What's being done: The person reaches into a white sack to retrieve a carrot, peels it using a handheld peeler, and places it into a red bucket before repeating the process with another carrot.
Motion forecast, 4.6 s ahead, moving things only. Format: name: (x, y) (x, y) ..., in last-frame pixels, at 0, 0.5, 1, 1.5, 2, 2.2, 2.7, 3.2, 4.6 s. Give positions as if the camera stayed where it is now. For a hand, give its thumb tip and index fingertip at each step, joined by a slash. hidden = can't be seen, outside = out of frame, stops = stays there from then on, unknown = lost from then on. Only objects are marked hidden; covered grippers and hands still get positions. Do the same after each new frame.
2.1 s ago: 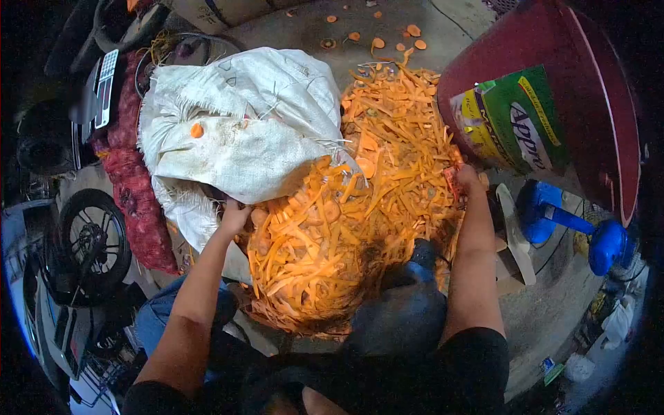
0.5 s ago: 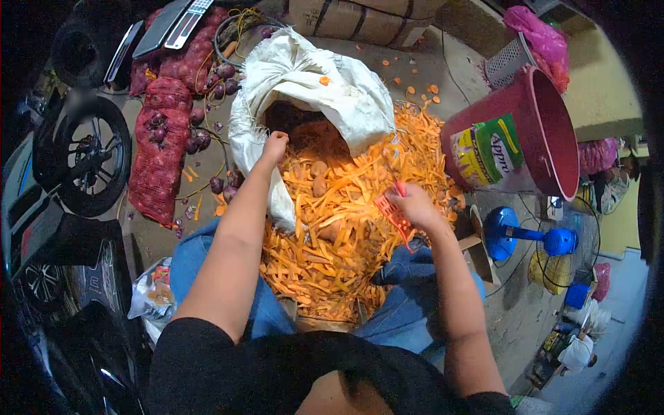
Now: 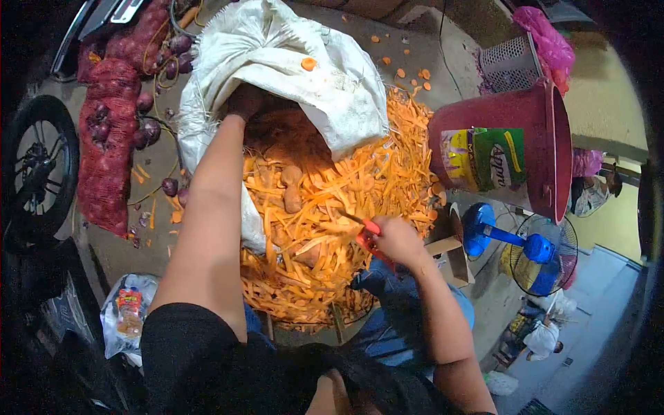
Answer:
orange plastic peeler: (373, 247) (368, 239) (388, 245) (437, 265) (439, 248) (446, 253) (444, 261) (498, 201) (429, 249)
red-handled knife: (365, 223) (360, 218) (383, 220) (476, 220) (498, 215) (503, 235) (508, 232) (527, 208) (492, 215)
medium carrot with a dark end: hidden hidden (251, 132) (307, 259) (384, 253) (389, 248) (402, 278) (416, 322) (397, 270)
left hand: (267, 84)/(255, 69) (278, 91)/(264, 72) (261, 121)/(251, 109) (319, 202)/(356, 225) (383, 228)/(403, 232) (387, 227)/(408, 233) (415, 243)/(433, 252) (436, 291)/(437, 300) (409, 237)/(423, 247)
right hand: (375, 237)/(376, 230) (371, 231)/(370, 226) (392, 241)/(386, 234) (450, 238)/(442, 240) (468, 217)/(450, 218) (485, 220)/(468, 224) (486, 228)/(467, 233) (519, 195)/(511, 196) (475, 217)/(461, 218)

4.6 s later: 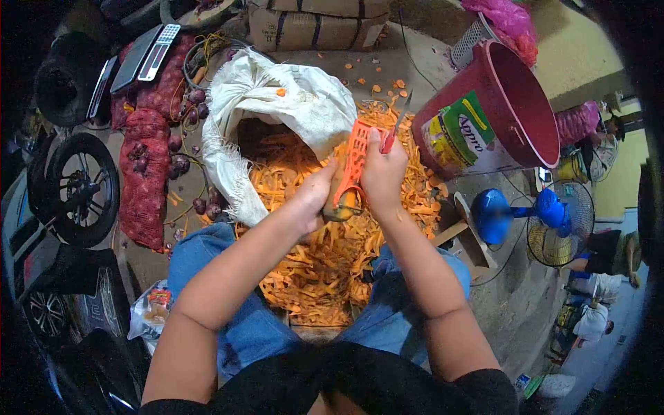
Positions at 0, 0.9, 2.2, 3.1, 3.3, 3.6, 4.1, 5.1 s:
orange plastic peeler: (353, 166) (422, 129) (423, 128) (358, 162) (415, 130) (437, 130) (426, 119) (354, 162)
red-handled knife: (395, 129) (460, 122) (471, 121) (404, 128) (454, 122) (481, 129) (475, 123) (397, 134)
medium carrot with a dark end: (338, 192) (357, 202) (355, 193) (348, 191) (362, 197) (356, 192) (334, 179) (340, 191)
left hand: (334, 160)/(355, 172) (349, 180)/(363, 193) (349, 172)/(366, 187) (338, 157)/(361, 169) (354, 170)/(374, 186) (347, 166)/(363, 180) (334, 154)/(351, 167) (341, 161)/(359, 174)
right hand: (376, 131)/(372, 139) (437, 112)/(431, 121) (442, 114)/(431, 122) (383, 128)/(377, 138) (434, 113)/(428, 121) (461, 117)/(452, 122) (446, 111)/(435, 111) (384, 127)/(382, 135)

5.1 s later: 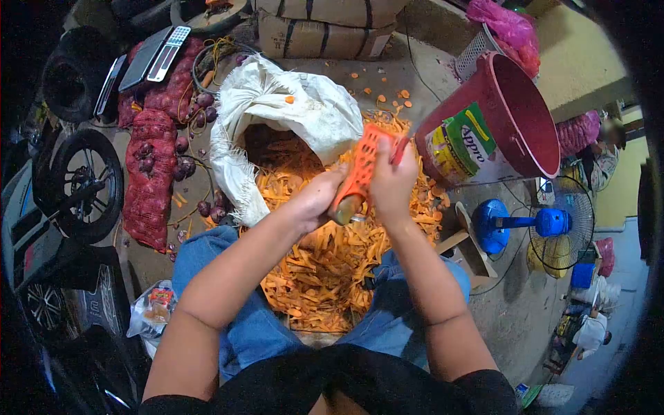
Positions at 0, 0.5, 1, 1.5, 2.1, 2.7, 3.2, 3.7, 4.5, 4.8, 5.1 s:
orange plastic peeler: (362, 169) (360, 171) (372, 160) (413, 140) (419, 141) (431, 136) (441, 134) (422, 136) (391, 148) (433, 136) (381, 156)
red-handled knife: (404, 143) (408, 148) (426, 142) (461, 135) (471, 131) (481, 131) (487, 131) (464, 129) (432, 135) (489, 135) (424, 138)
medium carrot with a dark end: (348, 197) (347, 198) (348, 185) (355, 184) (356, 184) (362, 187) (374, 202) (369, 202) (363, 195) (354, 180) (355, 194)
left hand: (349, 168)/(366, 181) (343, 162)/(366, 173) (343, 166)/(362, 176) (351, 168)/(368, 178) (353, 170)/(369, 189) (360, 177)/(375, 191) (364, 185)/(377, 195) (362, 180)/(376, 194) (356, 168)/(376, 179) (347, 168)/(364, 176) (354, 168)/(373, 173)
right hand: (392, 137)/(389, 144) (390, 142)/(385, 147) (406, 131)/(399, 134) (433, 127)/(426, 134) (440, 124)/(432, 132) (449, 123)/(440, 127) (460, 121)/(451, 125) (443, 123)/(438, 126) (422, 127)/(418, 134) (457, 125)/(447, 129) (412, 130)/(407, 137)

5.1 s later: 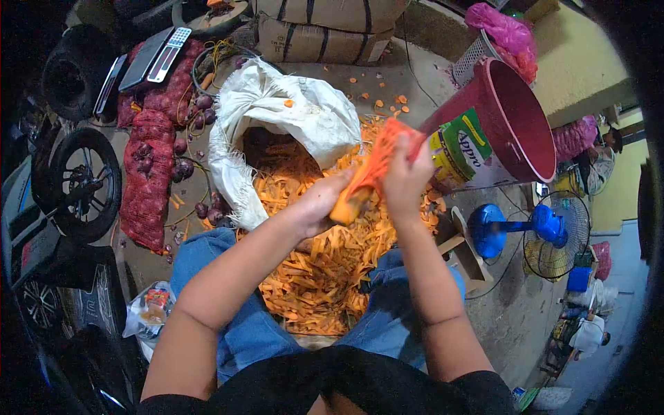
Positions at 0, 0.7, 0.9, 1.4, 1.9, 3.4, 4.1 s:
orange plastic peeler: (378, 160) (386, 152) (443, 139) (447, 141) (447, 151) (357, 179) (375, 162)
red-handled knife: (420, 143) (430, 141) (487, 139) (493, 144) (488, 134) (367, 153) (396, 129)
medium carrot with a dark end: (352, 197) (355, 195) (366, 205) (356, 197) (343, 179) (308, 151) (301, 165)
left hand: (352, 172)/(370, 177) (351, 172)/(368, 186) (356, 188)/(371, 203) (345, 176)/(361, 192) (343, 162)/(358, 177) (316, 142)/(318, 134) (295, 131)/(319, 143)
right hand: (408, 134)/(404, 141) (422, 131)/(417, 140) (463, 129)/(455, 136) (469, 130)/(462, 128) (460, 119)/(451, 118) (362, 160)/(364, 158) (379, 140)/(377, 141)

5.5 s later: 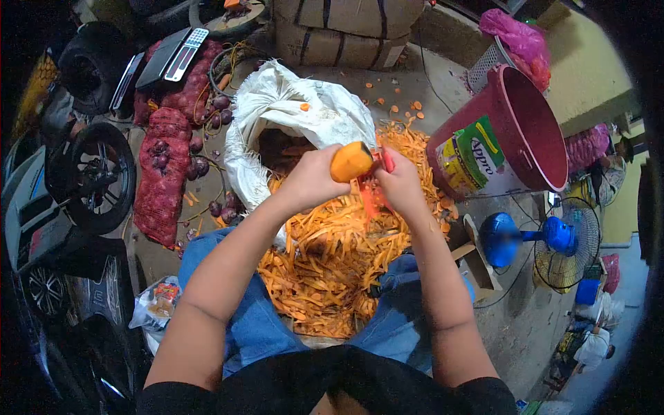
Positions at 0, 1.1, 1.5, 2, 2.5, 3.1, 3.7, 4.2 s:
orange plastic peeler: (369, 197) (383, 225) (357, 246) (488, 192) (540, 206) (481, 170) (440, 165) (438, 163)
red-handled knife: (384, 154) (378, 170) (341, 213) (519, 176) (571, 208) (515, 150) (457, 144) (455, 140)
medium carrot with a dark end: (351, 163) (363, 201) (351, 163) (351, 217) (586, 137) hidden hidden hidden
left hand: (348, 185)/(347, 160) (362, 213)/(365, 186) (349, 182)/(344, 156) (353, 223)/(346, 203) (579, 158)/(592, 141) (272, 162)/(270, 162) (285, 143)/(282, 137) (277, 140)/(274, 134)
right hand: (373, 160)/(369, 159) (374, 183)/(376, 185) (353, 222)/(358, 221) (505, 174)/(501, 175) (559, 194)/(551, 192) (498, 148)/(493, 149) (445, 143)/(445, 148) (441, 142)/(443, 149)

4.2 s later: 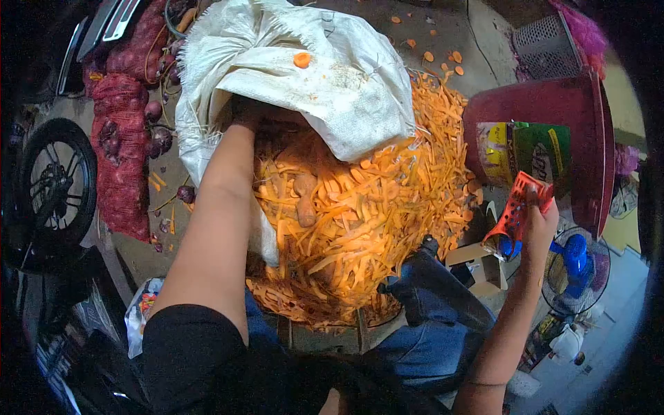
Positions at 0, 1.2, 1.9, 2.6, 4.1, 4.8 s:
orange plastic peeler: (516, 213) (521, 249) (504, 200) (521, 233) (465, 348) (558, 234)
red-handled knife: (550, 191) (550, 231) (532, 181) (552, 211) (547, 311) (594, 251)
large thick carrot: hidden hidden hidden (245, 147) (419, 296) (418, 352)
left hand: (260, 96)/(256, 86) (265, 106)/(259, 87) (270, 109)/(264, 98) (261, 140)/(255, 138) (425, 275)/(461, 269) (439, 343)/(443, 330)
right hand: (532, 186)/(527, 189) (541, 226)/(536, 221) (515, 176)/(513, 179) (542, 209)/(537, 208) (527, 321)/(506, 316) (584, 233)/(571, 227)

